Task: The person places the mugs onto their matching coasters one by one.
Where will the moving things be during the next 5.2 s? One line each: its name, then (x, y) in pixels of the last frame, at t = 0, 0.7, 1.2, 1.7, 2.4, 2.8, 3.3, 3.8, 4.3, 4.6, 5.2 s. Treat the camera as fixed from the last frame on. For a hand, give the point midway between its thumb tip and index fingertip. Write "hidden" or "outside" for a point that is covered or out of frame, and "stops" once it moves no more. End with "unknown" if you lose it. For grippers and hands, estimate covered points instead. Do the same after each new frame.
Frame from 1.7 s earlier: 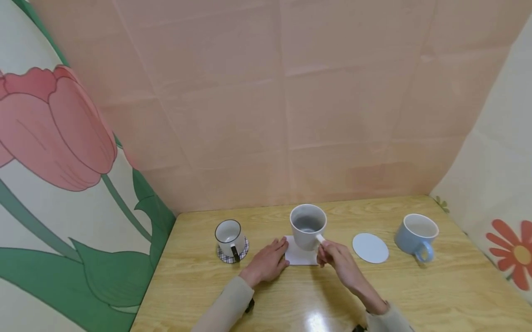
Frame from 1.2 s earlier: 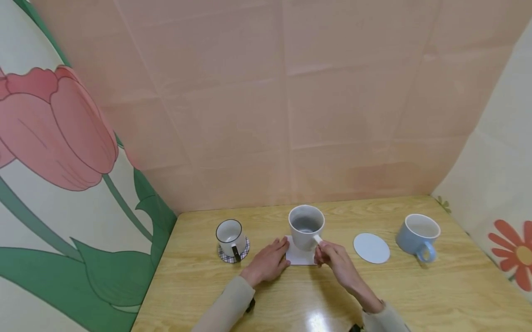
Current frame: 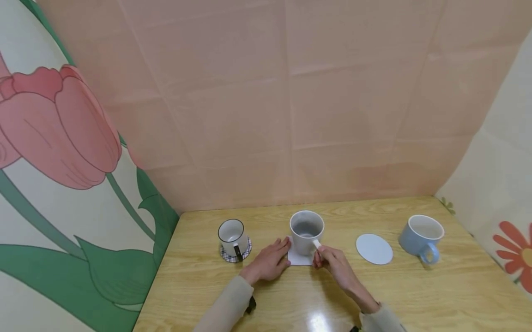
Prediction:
left hand: (300, 252) (300, 252) (301, 253) (300, 254) (296, 246) (295, 236) (303, 231) (313, 228) (327, 232) (335, 231) (351, 231)
right hand: (327, 255) (323, 259) (322, 262) (321, 261) (326, 260) (334, 257) (351, 250) (372, 244) (393, 241) (403, 240) (420, 241)

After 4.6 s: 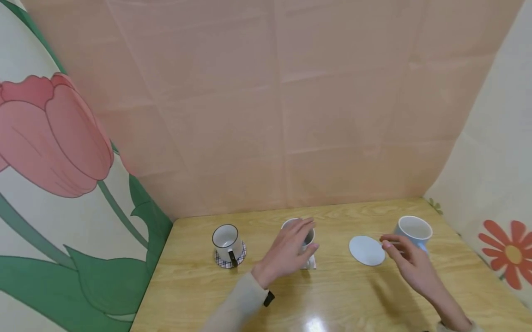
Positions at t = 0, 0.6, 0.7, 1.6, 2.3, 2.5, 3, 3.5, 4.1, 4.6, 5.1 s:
left hand: (328, 233) (343, 233) (345, 233) (359, 237) (367, 240) (369, 243) (373, 248) (372, 251) stops
right hand: (393, 240) (409, 241) (411, 242) (430, 241) (439, 246) (438, 248) (434, 250) (426, 251) (426, 252) (427, 253) (430, 254)

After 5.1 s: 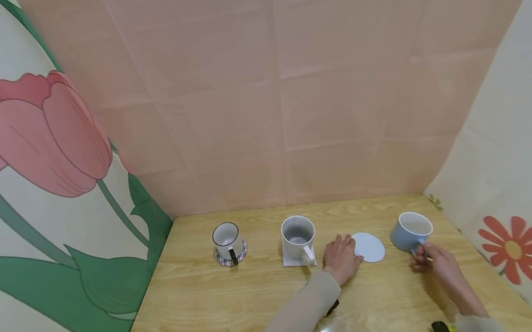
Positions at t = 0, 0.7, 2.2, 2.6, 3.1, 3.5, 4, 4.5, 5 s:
blue mug: (411, 233) (415, 232) (415, 226) (411, 225) (407, 226) (405, 227) (401, 227) (396, 229) (391, 231)
right hand: (430, 250) (436, 248) (437, 243) (434, 243) (430, 243) (429, 245) (424, 246) (419, 248) (416, 250)

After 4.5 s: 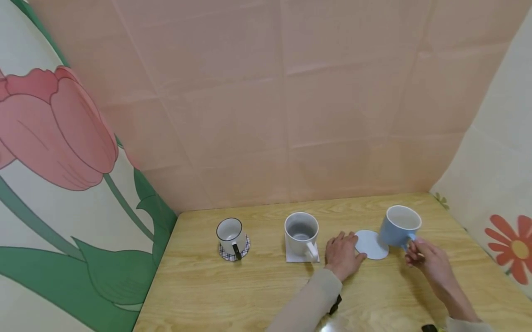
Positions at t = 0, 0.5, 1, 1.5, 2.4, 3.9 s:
blue mug: (400, 227) (395, 229) (391, 229) (385, 230) (378, 232) (375, 234)
right hand: (424, 246) (420, 248) (416, 250) (409, 250) (402, 250) (397, 252)

